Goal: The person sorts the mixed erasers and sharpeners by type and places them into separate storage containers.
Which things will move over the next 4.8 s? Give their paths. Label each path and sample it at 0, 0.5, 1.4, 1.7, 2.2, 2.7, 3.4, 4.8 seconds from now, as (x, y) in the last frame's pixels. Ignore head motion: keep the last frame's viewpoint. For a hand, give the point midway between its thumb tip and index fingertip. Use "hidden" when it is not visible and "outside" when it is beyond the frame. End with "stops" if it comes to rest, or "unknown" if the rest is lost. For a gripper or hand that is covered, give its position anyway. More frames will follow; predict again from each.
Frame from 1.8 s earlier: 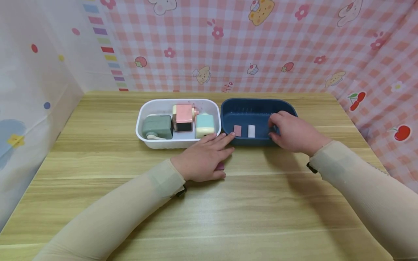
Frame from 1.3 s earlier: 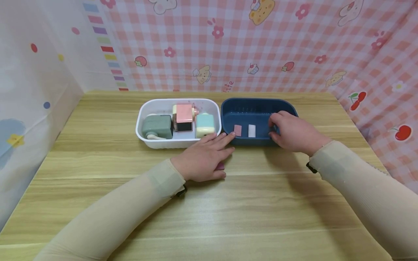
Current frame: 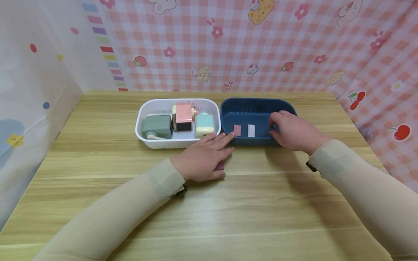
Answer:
dark blue eraser: (274, 128) (275, 126) (262, 134) stops
right hand: (267, 131) (267, 130) (264, 124) (264, 124) (255, 134) (254, 138) (269, 126) (279, 126)

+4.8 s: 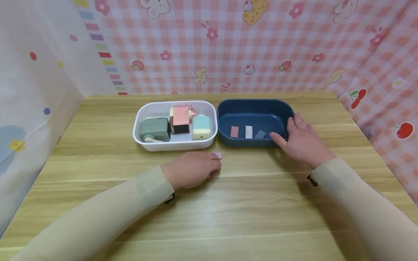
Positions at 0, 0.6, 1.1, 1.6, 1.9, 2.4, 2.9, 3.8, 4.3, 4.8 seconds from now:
magenta eraser: hidden (219, 165) (226, 143) (235, 124) (239, 119) (243, 112) (233, 132) stops
left hand: (212, 171) (219, 164) (224, 146) (234, 133) (236, 129) (240, 122) (240, 125) (234, 143) (217, 160) (211, 162)

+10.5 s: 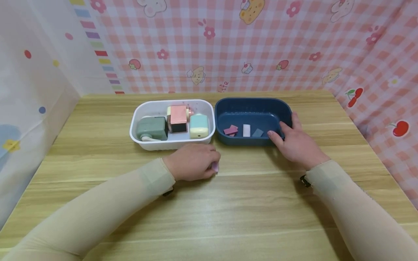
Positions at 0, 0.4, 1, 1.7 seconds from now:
light purple eraser: (215, 167) (214, 166) (218, 165) (232, 140)
left hand: (214, 167) (213, 166) (216, 165) (229, 145)

